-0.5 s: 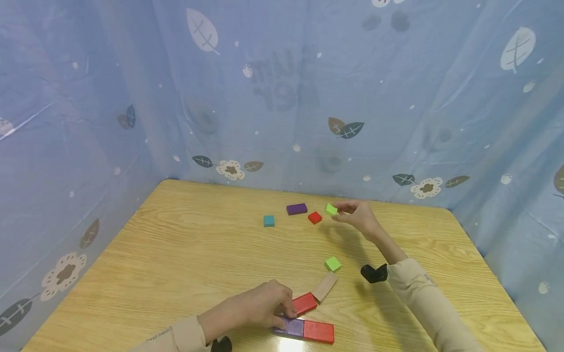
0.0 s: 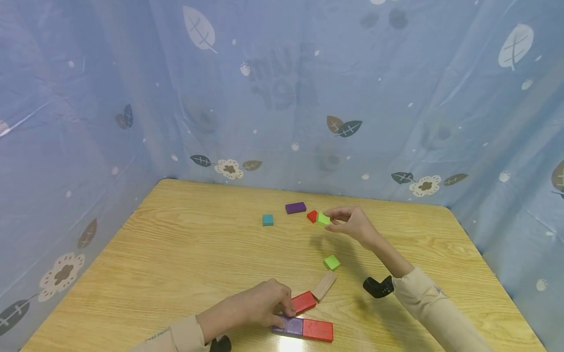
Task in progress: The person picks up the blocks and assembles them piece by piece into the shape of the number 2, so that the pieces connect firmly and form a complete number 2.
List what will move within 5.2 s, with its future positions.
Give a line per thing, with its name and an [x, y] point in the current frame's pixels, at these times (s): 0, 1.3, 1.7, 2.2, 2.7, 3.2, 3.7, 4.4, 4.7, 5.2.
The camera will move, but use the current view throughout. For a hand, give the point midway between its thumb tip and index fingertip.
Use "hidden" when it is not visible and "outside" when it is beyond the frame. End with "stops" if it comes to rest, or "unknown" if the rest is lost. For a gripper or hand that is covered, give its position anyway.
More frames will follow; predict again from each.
small lime green square block: [323, 219] [328, 239] [329, 239] [327, 244] [327, 246] [325, 250] [321, 252] stops
right hand: [327, 223] [332, 240] [333, 240] [331, 245] [329, 247] [328, 250] [325, 251] [325, 253] [325, 252] [337, 204]

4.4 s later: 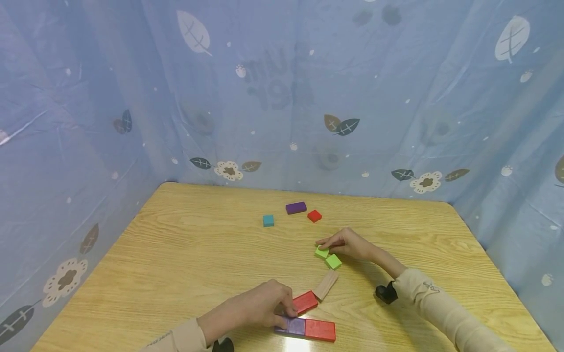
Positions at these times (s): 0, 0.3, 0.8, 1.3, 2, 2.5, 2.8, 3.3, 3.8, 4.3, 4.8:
small red square block: [315, 216] [315, 216] [315, 216] [315, 216] [313, 217] [316, 213] [318, 209] [323, 200] [317, 200] [306, 206] [305, 222]
right hand: [325, 252] [326, 252] [337, 203] [332, 192] [315, 207] [315, 213] [319, 210] [323, 201] [319, 202] [307, 208] [306, 224]

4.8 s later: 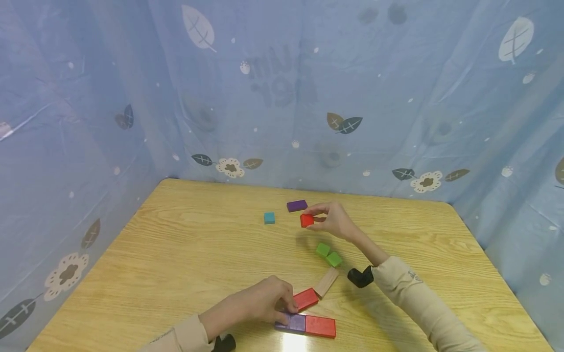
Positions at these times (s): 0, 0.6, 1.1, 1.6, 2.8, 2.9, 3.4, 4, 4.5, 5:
small red square block: [307, 220] [305, 234] [306, 240] [307, 244] stops
right hand: [308, 222] [305, 238] [307, 244] [308, 248] [310, 251] [310, 251] [310, 251] [319, 209] [315, 186] [314, 191]

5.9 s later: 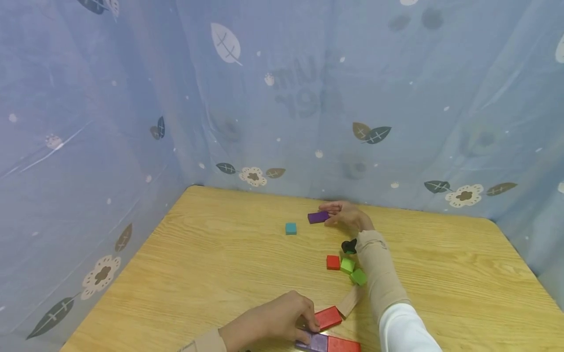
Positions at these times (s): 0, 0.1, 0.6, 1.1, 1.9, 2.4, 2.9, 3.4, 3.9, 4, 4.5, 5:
dark purple rectangular block: [318, 217] [319, 216] [320, 209] [322, 206] [311, 227] [307, 260] [309, 267] [311, 269] stops
right hand: [325, 217] [325, 216] [329, 210] [332, 208] [321, 229] [317, 259] [316, 267] [319, 267] stops

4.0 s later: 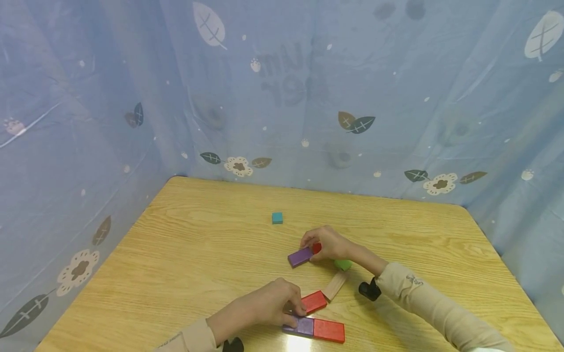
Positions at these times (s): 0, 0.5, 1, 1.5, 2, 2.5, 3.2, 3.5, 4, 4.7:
right hand: [308, 256] [308, 256] [307, 256] [304, 204] [288, 194] [279, 199] [276, 213] [276, 218] [280, 208] [279, 214]

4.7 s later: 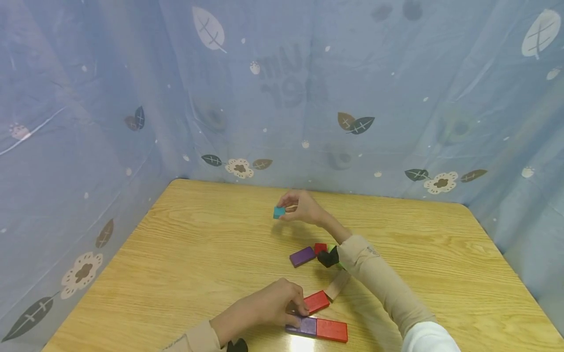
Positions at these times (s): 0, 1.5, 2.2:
small teal square block: [279, 212] [287, 269] [289, 269]
right hand: [279, 215] [287, 275] [290, 273]

